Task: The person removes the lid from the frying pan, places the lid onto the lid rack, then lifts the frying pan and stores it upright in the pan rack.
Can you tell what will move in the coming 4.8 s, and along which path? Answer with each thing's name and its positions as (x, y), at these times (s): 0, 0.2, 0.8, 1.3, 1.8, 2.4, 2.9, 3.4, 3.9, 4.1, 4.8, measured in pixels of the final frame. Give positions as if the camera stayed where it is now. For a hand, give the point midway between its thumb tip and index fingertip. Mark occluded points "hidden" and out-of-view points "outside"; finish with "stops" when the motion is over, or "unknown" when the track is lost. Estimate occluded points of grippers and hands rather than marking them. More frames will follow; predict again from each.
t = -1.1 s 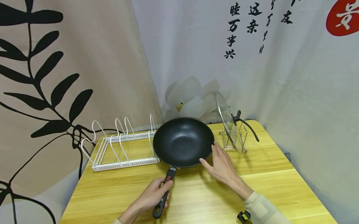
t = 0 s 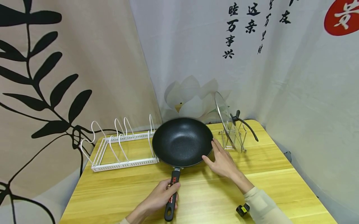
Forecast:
left hand: (178, 184) (180, 186) (183, 185) (186, 187) (190, 188) (193, 188) (195, 186) (196, 183) (196, 183) (194, 183) (191, 177)
right hand: (204, 148) (205, 147) (205, 146) (205, 145) (205, 145) (206, 144) (207, 143) (207, 142) (207, 146) (206, 150) (205, 160)

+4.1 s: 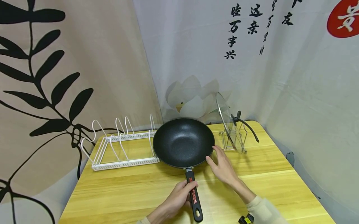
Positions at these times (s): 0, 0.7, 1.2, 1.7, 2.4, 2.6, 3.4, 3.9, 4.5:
left hand: (195, 184) (191, 177) (191, 176) (192, 177) (194, 177) (194, 177) (193, 174) stops
right hand: (207, 150) (205, 161) (201, 172) (194, 184) (185, 189) (184, 189) (180, 198) stops

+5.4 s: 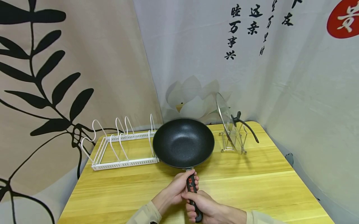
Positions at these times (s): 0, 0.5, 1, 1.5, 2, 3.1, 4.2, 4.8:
black frying pan: (183, 144) (184, 144) (183, 144) (184, 143) (184, 144) (186, 134) (181, 124) (176, 118)
left hand: (193, 172) (192, 172) (191, 172) (191, 172) (191, 172) (193, 167) (191, 161) (187, 158)
right hand: (182, 198) (182, 198) (182, 200) (184, 201) (184, 201) (186, 196) (183, 189) (181, 186)

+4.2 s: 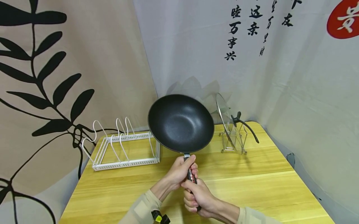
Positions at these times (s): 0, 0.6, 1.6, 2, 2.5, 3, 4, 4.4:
black frying pan: (181, 124) (177, 119) (170, 114) (166, 112) (162, 111) (156, 109) (145, 107) (142, 108)
left hand: (191, 161) (188, 158) (182, 156) (180, 155) (176, 155) (172, 155) (163, 154) (161, 154)
right hand: (183, 189) (181, 186) (176, 184) (174, 183) (170, 183) (166, 183) (159, 183) (156, 184)

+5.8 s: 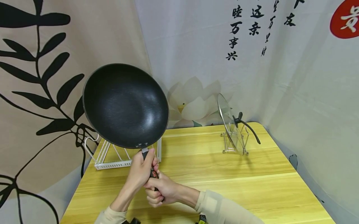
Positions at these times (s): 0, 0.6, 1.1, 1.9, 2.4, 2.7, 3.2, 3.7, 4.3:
black frying pan: (126, 108) (121, 107) (117, 107) (113, 105) (111, 106) (110, 106) (110, 106) (110, 106) (114, 108)
left hand: (151, 156) (148, 157) (145, 157) (142, 156) (141, 156) (140, 156) stops
right hand: (148, 187) (146, 188) (143, 188) (140, 188) (139, 187) (137, 188) stops

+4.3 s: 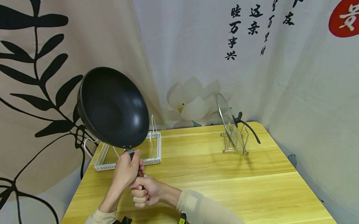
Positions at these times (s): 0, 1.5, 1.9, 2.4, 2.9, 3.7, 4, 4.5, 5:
black frying pan: (113, 109) (121, 114) (122, 114) (125, 116) (127, 117) (130, 119) (130, 119) (132, 120) (132, 122)
left hand: (138, 157) (140, 159) (141, 159) (142, 160) (143, 160) (145, 161) (145, 162) stops
right hand: (135, 187) (136, 187) (137, 187) (138, 187) (139, 188) (142, 189) stops

